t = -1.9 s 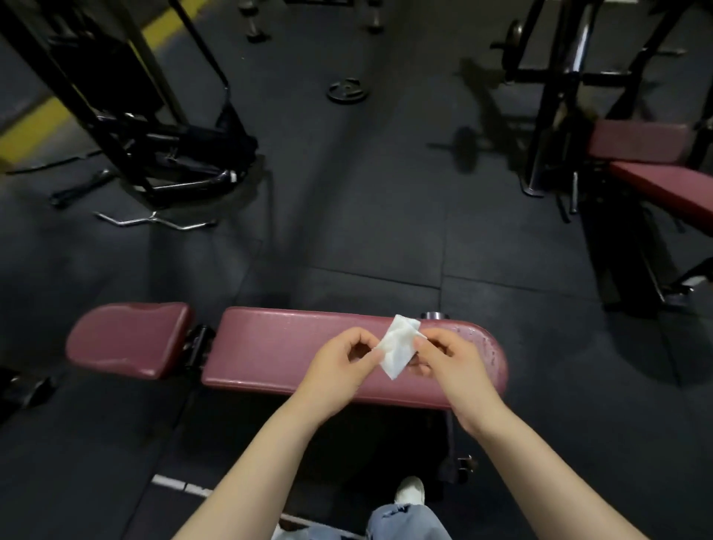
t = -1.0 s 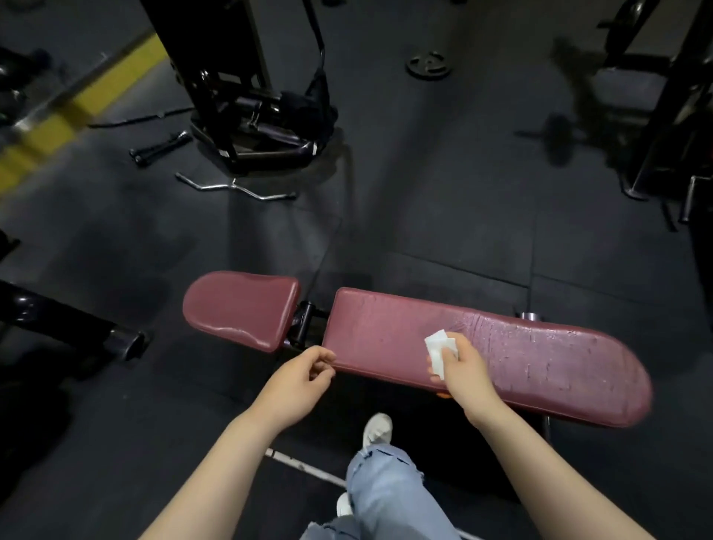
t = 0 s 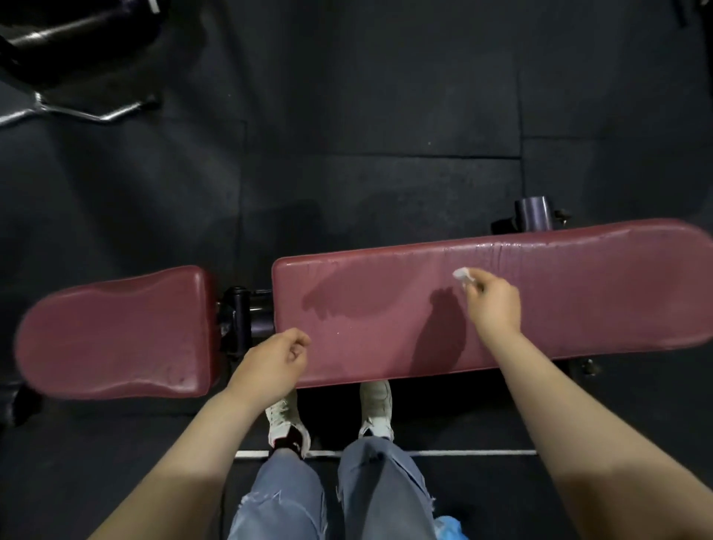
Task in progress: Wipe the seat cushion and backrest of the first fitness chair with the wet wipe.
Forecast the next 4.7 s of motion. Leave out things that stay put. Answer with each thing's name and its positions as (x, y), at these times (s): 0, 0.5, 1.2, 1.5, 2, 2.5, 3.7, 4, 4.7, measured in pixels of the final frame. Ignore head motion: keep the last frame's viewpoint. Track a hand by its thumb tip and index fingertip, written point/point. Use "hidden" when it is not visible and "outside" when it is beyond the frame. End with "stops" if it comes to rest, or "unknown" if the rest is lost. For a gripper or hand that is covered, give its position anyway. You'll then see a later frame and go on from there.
white wet wipe: (462, 275) (456, 249) (294, 272) (328, 269) (338, 275) (507, 307) (410, 321) (413, 333) (380, 348)
left hand: (301, 350)/(310, 346) (289, 329)/(295, 313) (266, 346)/(271, 326) (279, 360)/(281, 330) (277, 370)/(277, 341) (285, 385)/(284, 347) (280, 418)/(282, 375) (283, 418)/(280, 375) (282, 416)/(278, 383)
right hand: (472, 284)/(462, 272) (449, 262)/(445, 250) (290, 293)/(274, 276) (339, 284)/(324, 276) (329, 288)/(322, 279) (502, 316)/(498, 306) (403, 342)/(399, 332) (404, 344)/(399, 337) (377, 369)/(374, 353)

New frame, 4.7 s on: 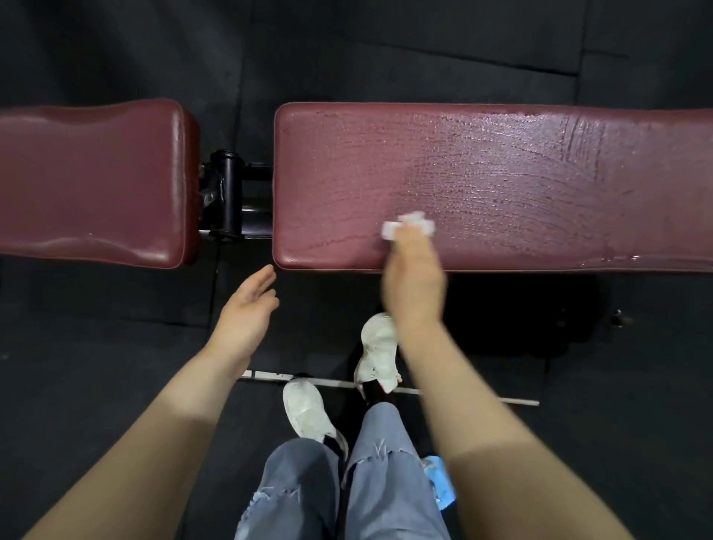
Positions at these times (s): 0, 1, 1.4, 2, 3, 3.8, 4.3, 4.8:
white wet wipe: (408, 225) (352, 238) (278, 156) (303, 107) (351, 186) (432, 94) (442, 122) (489, 108)
left hand: (272, 300)/(270, 263) (265, 298)/(266, 258) (248, 300)/(253, 265) (267, 279)/(262, 235) (302, 243)/(286, 193) (340, 240)/(344, 183) (362, 228)/(380, 174) (391, 234)/(426, 185)
right hand: (401, 250)/(399, 232) (356, 269)/(340, 250) (290, 176)/(286, 177) (319, 118)/(309, 130) (363, 210)/(341, 209) (434, 112)/(423, 111) (464, 126)/(446, 124) (508, 125)/(500, 102)

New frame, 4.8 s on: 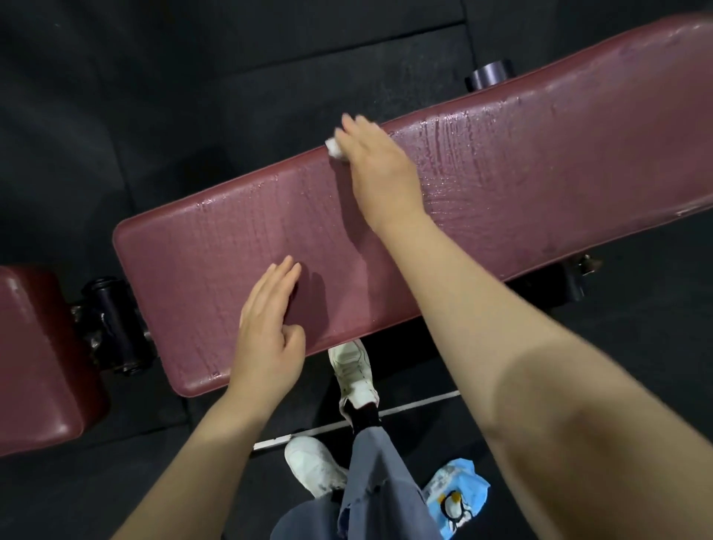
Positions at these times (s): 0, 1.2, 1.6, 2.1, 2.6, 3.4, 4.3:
white wet wipe: (335, 148) (431, 127) (463, 335) hidden hidden hidden hidden
left hand: (280, 329)/(294, 264) (313, 323)/(326, 261) (304, 323)/(314, 264) outside unknown
right hand: (363, 159)/(346, 136) (449, 149)/(435, 151) (489, 347)/(466, 325) unknown

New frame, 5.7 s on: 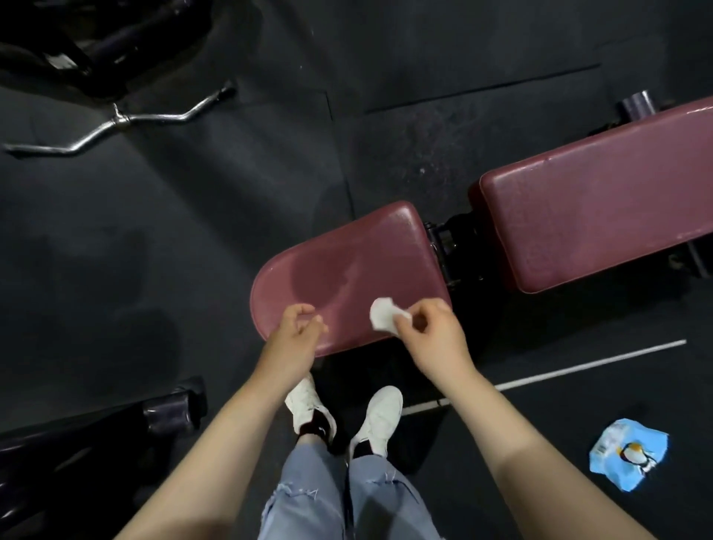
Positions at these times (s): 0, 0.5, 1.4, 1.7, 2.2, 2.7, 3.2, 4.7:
white wet wipe: (387, 316) (383, 206) (284, 260) (322, 255) (311, 266) (260, 293) (364, 245) (403, 259)
left hand: (317, 314)/(316, 307) (272, 315)/(268, 297) (249, 338)/(253, 302) (257, 338)/(258, 302) (255, 337)/(255, 304) (254, 341)/(256, 306) (255, 340)/(256, 305) (251, 350)/(253, 314)
right hand: (399, 319)/(404, 320) (396, 217)/(391, 204) (288, 282)/(273, 272) (340, 277)/(320, 265) (323, 271)/(312, 262) (274, 291)/(268, 285) (372, 244)/(373, 228) (405, 272)/(402, 261)

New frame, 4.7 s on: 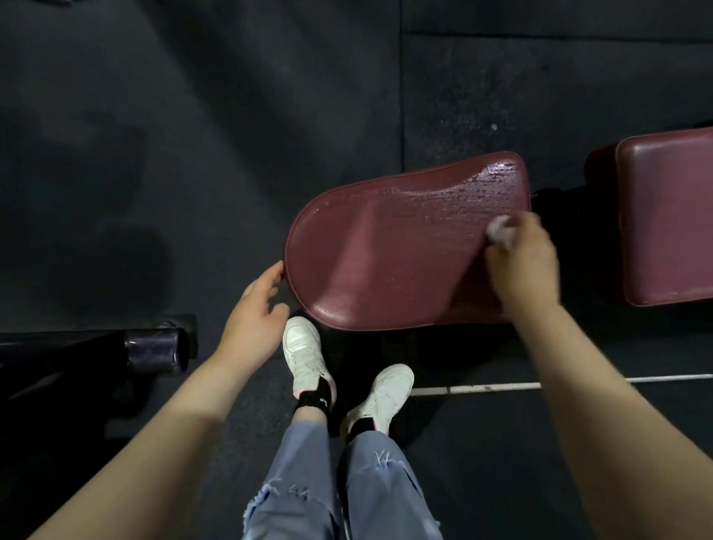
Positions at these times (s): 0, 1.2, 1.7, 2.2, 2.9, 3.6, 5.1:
white wet wipe: (500, 230) (413, 255) (309, 290) (390, 276) (374, 287) (546, 306) (488, 299)
left hand: (276, 306)/(284, 261) (289, 339)/(292, 286) (297, 340)/(290, 289) (289, 341)/(291, 287) (298, 330)/(295, 271) (303, 327)/(293, 272) (335, 320)/(300, 263)
right hand: (498, 248)/(497, 232) (423, 277)/(416, 257) (319, 309)/(309, 293) (381, 301)/(376, 286) (373, 307)/(367, 295) (548, 320)/(540, 311) (483, 312)/(479, 312)

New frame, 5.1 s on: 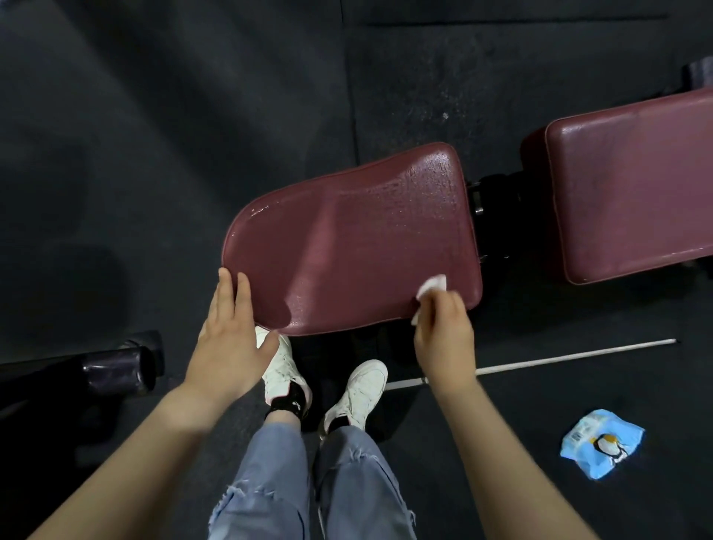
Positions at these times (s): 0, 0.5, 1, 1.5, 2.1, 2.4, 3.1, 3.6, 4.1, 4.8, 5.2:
white wet wipe: (430, 292) (387, 174) (389, 294) (337, 178) (290, 166) (328, 304) (274, 302) (247, 314) (228, 235) (440, 319) hidden
left hand: (279, 327)/(238, 273) (279, 333)/(238, 274) (279, 334)/(238, 272) (279, 333)/(239, 272) (233, 330)/(238, 276) (232, 328)/(231, 273) (227, 330)/(220, 279) (226, 334)/(219, 290) (224, 342)/(226, 293) (274, 443)/(289, 339) unknown
right hand: (426, 305)/(423, 306) (382, 196)/(389, 178) (383, 317)/(378, 312) (346, 191)/(346, 180) (290, 160)/(299, 156) (327, 328)/(318, 322) (300, 331)/(281, 322) (252, 339)/(246, 336) (227, 226)/(236, 214) (475, 311)/(469, 315) unknown

